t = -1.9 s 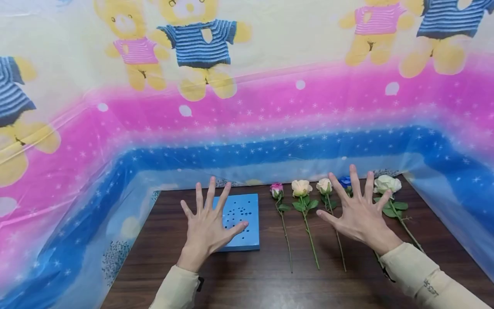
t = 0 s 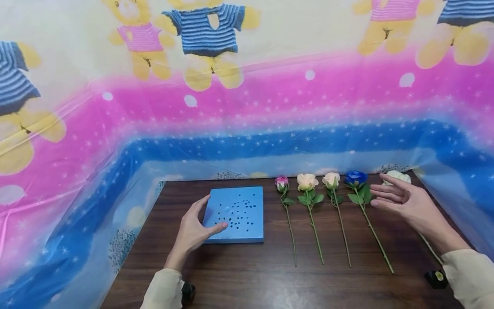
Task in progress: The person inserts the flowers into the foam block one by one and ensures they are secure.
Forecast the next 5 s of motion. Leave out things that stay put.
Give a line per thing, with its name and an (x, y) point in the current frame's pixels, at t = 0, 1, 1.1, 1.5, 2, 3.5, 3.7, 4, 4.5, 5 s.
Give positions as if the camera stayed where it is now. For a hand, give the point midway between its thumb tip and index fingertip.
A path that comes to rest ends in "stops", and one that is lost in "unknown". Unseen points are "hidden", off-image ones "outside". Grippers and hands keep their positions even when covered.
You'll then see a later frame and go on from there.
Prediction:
left hand: (216, 206) (213, 216) stops
right hand: (364, 184) (371, 191) (371, 191) (372, 191) (378, 195) (408, 220) (410, 220) (408, 225) (401, 226) (398, 228)

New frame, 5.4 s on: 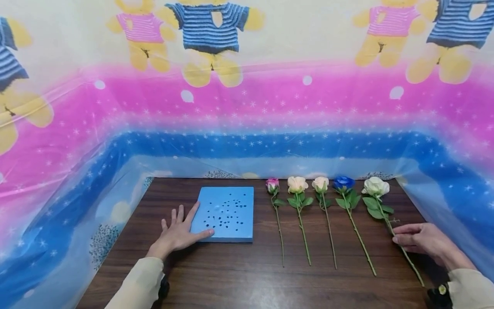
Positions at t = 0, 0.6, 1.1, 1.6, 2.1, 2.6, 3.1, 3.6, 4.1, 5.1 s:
large white rose: (384, 215) (384, 205) (379, 191) (373, 173) (368, 159) (349, 150) (322, 148) (293, 146) (269, 146) (236, 146)
right hand: (379, 231) (377, 224) (370, 209) (364, 196) (355, 185) (333, 173) (307, 168) (282, 165) (259, 165) (229, 166)

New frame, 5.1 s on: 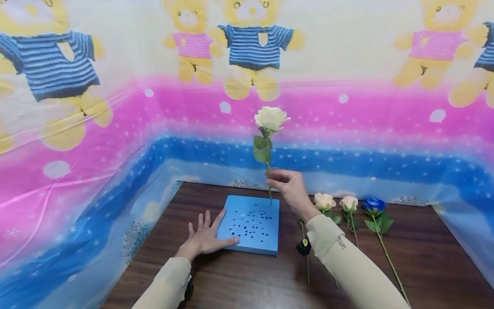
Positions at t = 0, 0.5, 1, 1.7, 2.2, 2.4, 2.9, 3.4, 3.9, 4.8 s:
large white rose: (269, 156) (253, 156) (248, 158) (234, 163) (233, 166) (231, 168) (231, 168) (223, 166) stops
right hand: (259, 176) (246, 176) (241, 177) (229, 182) (227, 184) (226, 186) (227, 188) (239, 187) (253, 183) (310, 181)

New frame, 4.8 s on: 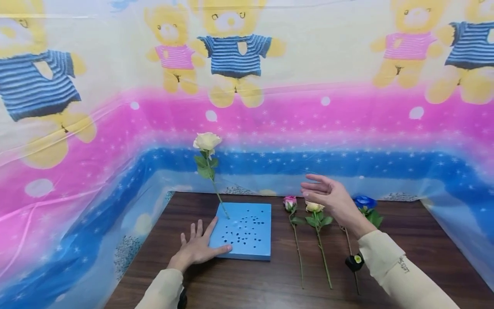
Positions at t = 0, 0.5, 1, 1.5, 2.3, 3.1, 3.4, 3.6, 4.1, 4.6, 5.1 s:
blue rose: (370, 218) (370, 218) (370, 218) (370, 218) (375, 236) (372, 236) (373, 234) (374, 234) (378, 218) (377, 195) (373, 177)
right hand: (297, 183) (330, 190) (355, 209) (367, 228) (365, 242) (365, 243) (365, 243) (366, 242) (365, 226) (363, 208) (356, 195)

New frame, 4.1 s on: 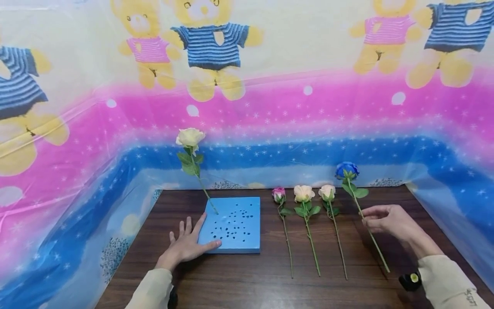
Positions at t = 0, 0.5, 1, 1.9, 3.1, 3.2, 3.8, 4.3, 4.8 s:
blue rose: (359, 207) (356, 184) (351, 166) (341, 155) (289, 156) (286, 157) (263, 156) (243, 160) (235, 162)
right hand: (352, 215) (348, 197) (341, 185) (325, 170) (279, 172) (276, 172) (254, 171) (237, 175) (230, 177)

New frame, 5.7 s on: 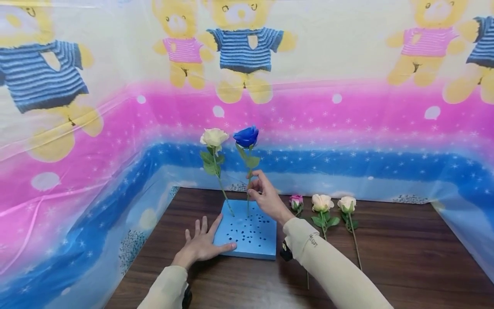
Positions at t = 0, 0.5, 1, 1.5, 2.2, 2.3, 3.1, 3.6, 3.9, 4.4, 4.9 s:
small pale pink rose: (354, 233) (354, 233) (354, 233) (354, 233) (354, 233) (354, 233) (354, 233) (354, 233) (354, 233) (383, 229) (380, 229)
right hand: (243, 182) (241, 185) (241, 187) (250, 188) (288, 195) (296, 196) (346, 222) (349, 232) (350, 237) (343, 238) (344, 238)

